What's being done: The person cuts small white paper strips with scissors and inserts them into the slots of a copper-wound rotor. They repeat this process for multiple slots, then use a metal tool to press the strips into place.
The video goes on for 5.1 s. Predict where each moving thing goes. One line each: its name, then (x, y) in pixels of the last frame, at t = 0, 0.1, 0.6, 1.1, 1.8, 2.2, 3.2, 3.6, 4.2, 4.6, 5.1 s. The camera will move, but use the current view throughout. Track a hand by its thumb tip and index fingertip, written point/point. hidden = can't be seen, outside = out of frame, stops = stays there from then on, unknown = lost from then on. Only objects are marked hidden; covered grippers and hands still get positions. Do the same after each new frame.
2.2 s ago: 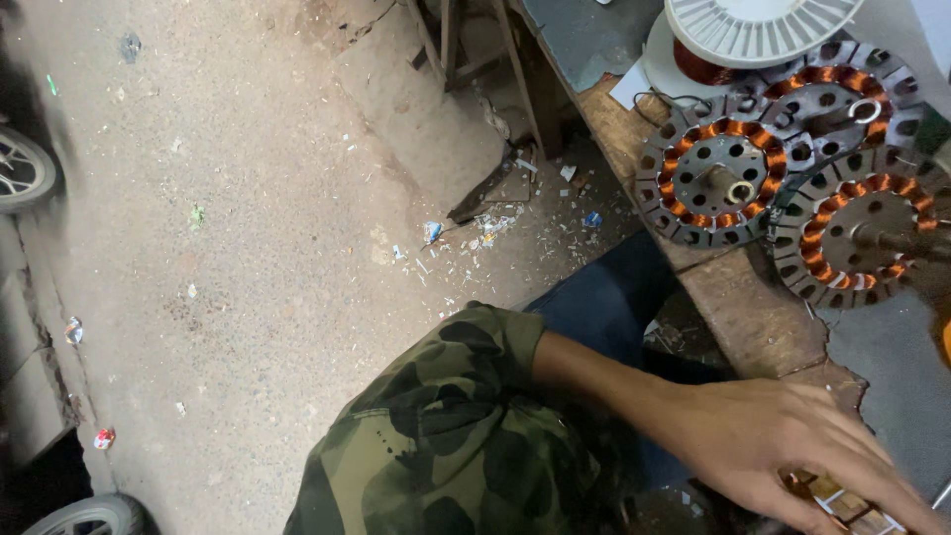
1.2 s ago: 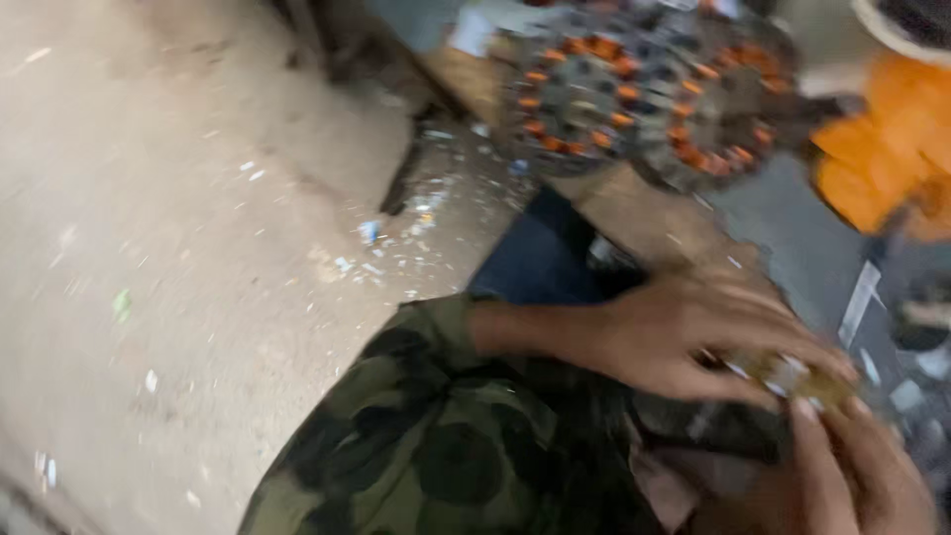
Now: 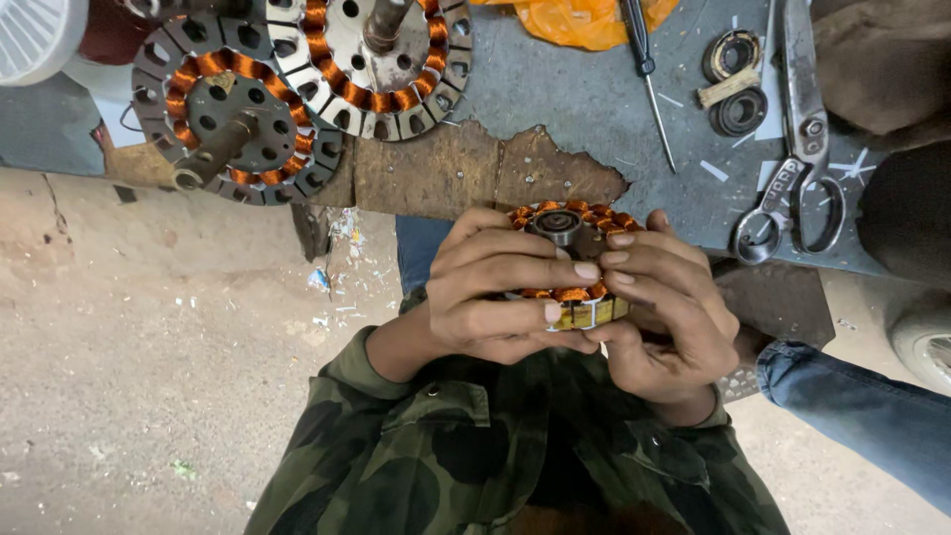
copper-wound rotor with yellow rim: (572, 267) (572, 267) (572, 263) (574, 222) (565, 212) (594, 137) stops
large steel scissors: (804, 137) (804, 137) (804, 137) (804, 137) (804, 137) (804, 137) (880, 344) (709, 330) (683, 300) (711, 306) (696, 305)
short white paper piece: (770, 175) (770, 175) (770, 175) (770, 175) (770, 175) (770, 175) (725, 240) (757, 260) (744, 262) (744, 268) (767, 271)
left hand: (598, 350)/(565, 305) (591, 348)/(569, 302) (591, 332)/(543, 292) (566, 269)/(563, 184) (581, 244)/(590, 191) (603, 82)/outside (666, 274)/(718, 239) (709, 258)/(718, 228) (725, 264)/(737, 212) (740, 276)/(770, 240) (755, 274)/(777, 222)
right hand: (589, 321)/(617, 270) (589, 322)/(620, 270) (598, 301)/(624, 254) (628, 235)/(642, 246) (615, 223)/(619, 225) (822, 235)/(863, 202) (803, 314)/(922, 306) (653, 344)/(706, 297) (625, 353)/(673, 273) (658, 360)/(700, 274) (629, 365)/(680, 285)

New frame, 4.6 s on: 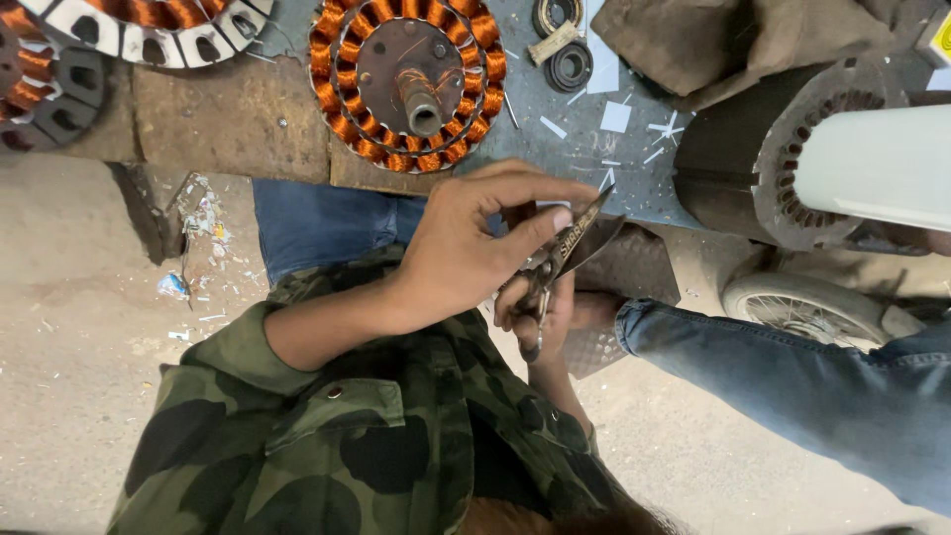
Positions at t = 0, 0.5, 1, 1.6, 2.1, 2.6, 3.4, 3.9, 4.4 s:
copper-wound rotor with yellow rim: (407, 77) (407, 77) (407, 77) (407, 77) (407, 77) (399, 67) (391, 190) (393, 203) (400, 211)
large steel scissors: (553, 265) (540, 264) (553, 262) (611, 87) (591, 72) stops
short white paper piece: (554, 208) (572, 208) (565, 208) (490, 236) (462, 181) (534, 190) (423, 234) (411, 233) (412, 242)
left hand: (558, 221)/(579, 184) (568, 217)/(581, 164) (561, 218)/(578, 155) (474, 230)/(495, 210) (330, 105)/(327, 70) (422, 29)/outside (387, 241)/(375, 156) (393, 245)/(395, 176) (393, 252)/(395, 184)
right hand: (510, 321)/(546, 237) (484, 329)/(530, 250) (500, 313)/(540, 247) (575, 162)/(643, 91) (482, 184)/(488, 171) (540, 203)/(556, 190) (430, 266)/(428, 247) (423, 285)/(410, 255) (420, 274)/(402, 252)

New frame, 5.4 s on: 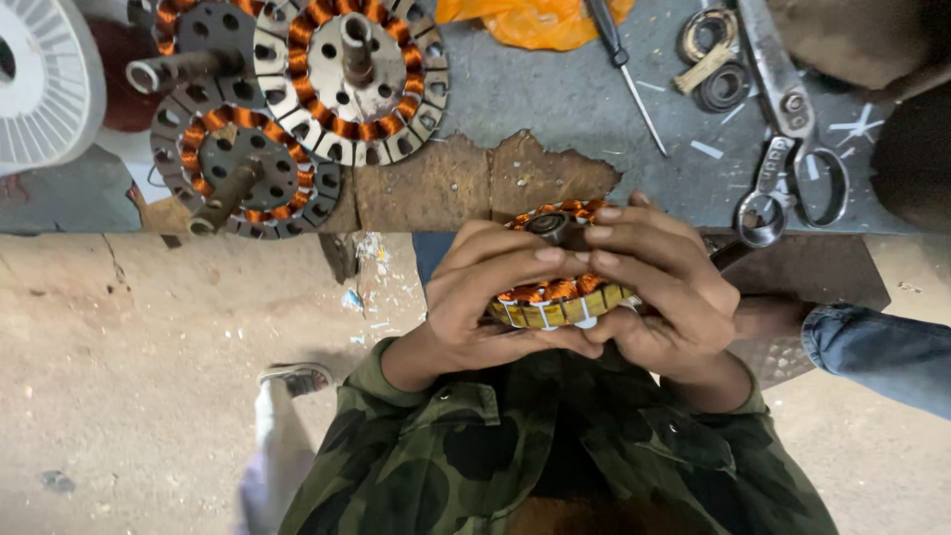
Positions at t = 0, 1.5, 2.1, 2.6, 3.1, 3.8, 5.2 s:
copper-wound rotor with yellow rim: (565, 273) (580, 213) (595, 207) (599, 214) (591, 214) (573, 151) (563, 156)
large steel scissors: (792, 111) (792, 111) (792, 111) (792, 111) (792, 111) (792, 111) (906, 298)
black-handled screwdriver: (620, 58) (826, 164) (776, 300) (766, 316) (825, 257) (714, 91) (673, 152)
long white paper strip: outside outside outside outside outside outside (762, 200)
left hand: (594, 352)/(555, 253) (591, 271)/(592, 186) (610, 262)/(615, 188) (616, 260)/(612, 195) (607, 250)/(597, 196) (564, 124)/(544, 57) (698, 272)/(752, 245)
right hand: (588, 332)/(604, 253) (746, 127)/(789, 121) (722, 257)/(818, 216) (711, 264)/(791, 245) (765, 234)/(831, 203) (700, 90)/(737, 40) (794, 287)/(924, 273)

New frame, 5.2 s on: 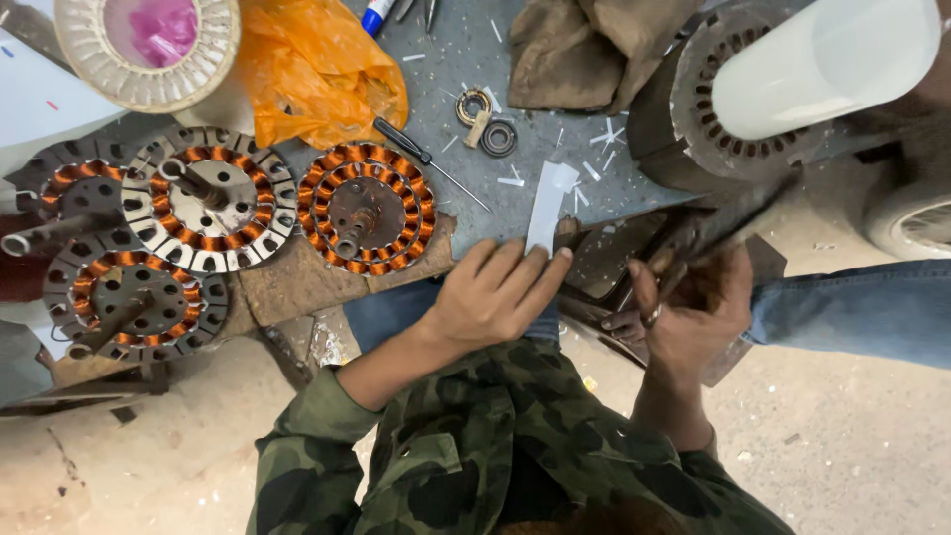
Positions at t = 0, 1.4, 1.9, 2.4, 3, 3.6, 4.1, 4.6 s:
large steel scissors: (695, 250) (583, 264) (577, 277) (589, 273) (584, 274) (581, 280) (619, 226) (537, 137)
long white paper strip: (548, 208) (598, 180) (584, 184) stops
small white paper piece: hidden (551, 212) (564, 220) (561, 226) (557, 218) (556, 225) (549, 246) (497, 268)
left hand: (541, 279)/(563, 244) (560, 224)/(544, 176) (566, 226)/(561, 198) (569, 231)/(556, 190) (558, 230)/(556, 199) (557, 233)/(541, 183) (550, 251)/(562, 228) (481, 279)/(484, 250)
right hand: (634, 270)/(712, 228) (559, 318)/(574, 256) (569, 359)/(582, 259) (555, 321)/(583, 253) (571, 343)/(591, 251) (553, 336)/(579, 253) (577, 257)/(626, 176) (570, 195)/(558, 162)

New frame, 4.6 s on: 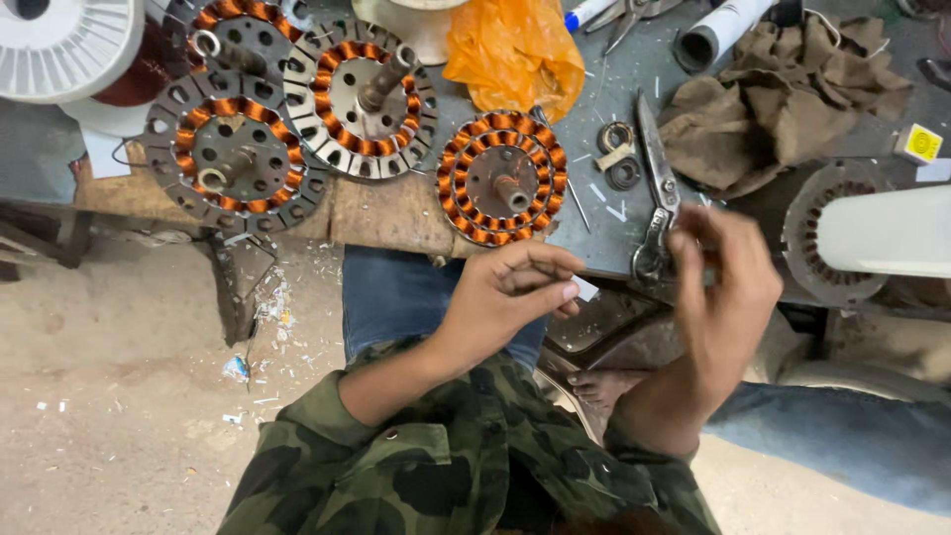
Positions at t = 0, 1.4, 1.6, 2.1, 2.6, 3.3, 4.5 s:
copper-wound rotor with yellow rim: (501, 177) (518, 235) (507, 233) (513, 245) (511, 247) (517, 253) (521, 247)
small white paper piece: (584, 288) (575, 282) (556, 274) (547, 268) (544, 265) (547, 269) (545, 256)
left hand: (567, 291)/(576, 267) (528, 264)/(518, 198) (518, 269)/(511, 200) (519, 283)/(524, 216) (520, 278)/(526, 224) (522, 294)/(532, 228) (527, 284)/(532, 214)
right hand: (670, 252)/(681, 221) (581, 291)/(601, 292) (547, 288)/(564, 281) (556, 283)/(561, 266) (542, 287)/(542, 270) (544, 301)/(538, 265) (542, 276)/(544, 256)

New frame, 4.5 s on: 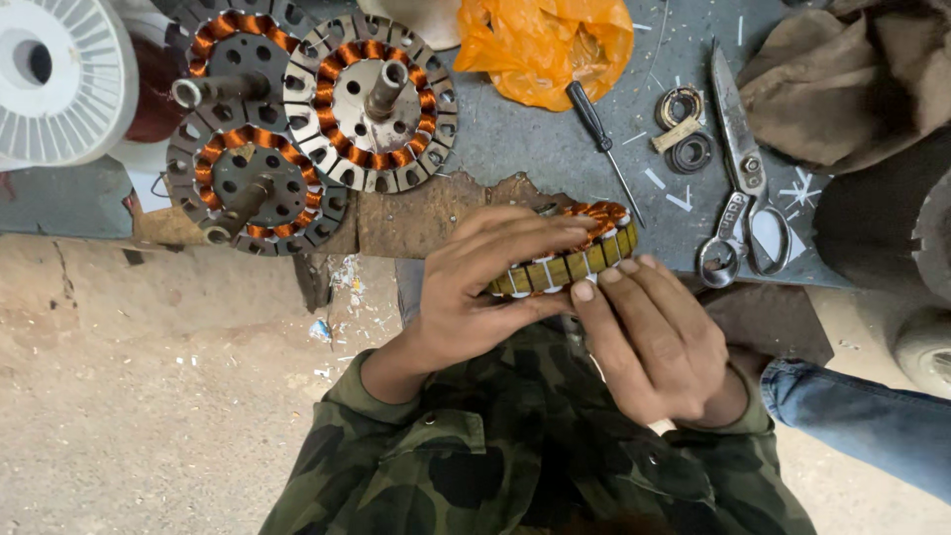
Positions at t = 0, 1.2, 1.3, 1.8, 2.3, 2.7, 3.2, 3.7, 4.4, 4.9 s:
copper-wound rotor with yellow rim: (565, 256) (568, 251) (565, 254) (562, 275) (564, 272) (576, 191) (547, 145) stops
large steel scissors: (749, 169) (749, 169) (749, 169) (749, 169) (749, 169) (749, 169) (764, 177) (860, 287) (795, 312) (712, 342)
long white paper strip: (776, 238) (776, 238) (776, 238) (776, 238) (776, 238) (776, 238) (776, 238) (776, 238) (746, 272) (766, 244)
small white paper piece: (590, 276) (589, 272) (585, 280) (589, 314) (585, 297) hidden hidden hidden hidden hidden
left hand: (570, 306)/(571, 231) (574, 299)/(579, 227) (576, 306)/(577, 228) (588, 338)/(570, 256) (592, 319)/(572, 248) (591, 198)/(589, 137) (518, 144)/(529, 107) (706, 314)/(770, 237) (682, 304)/(716, 274) (705, 256)/(720, 225)
right hand: (586, 297)/(587, 279) (603, 282)/(618, 252) (584, 282)/(623, 232) (588, 321)/(613, 258) (587, 297)/(610, 236) (750, 249)/(787, 215) (755, 257)/(818, 186) (786, 324)/(898, 308) (741, 301)/(840, 294) (650, 362)/(720, 325)

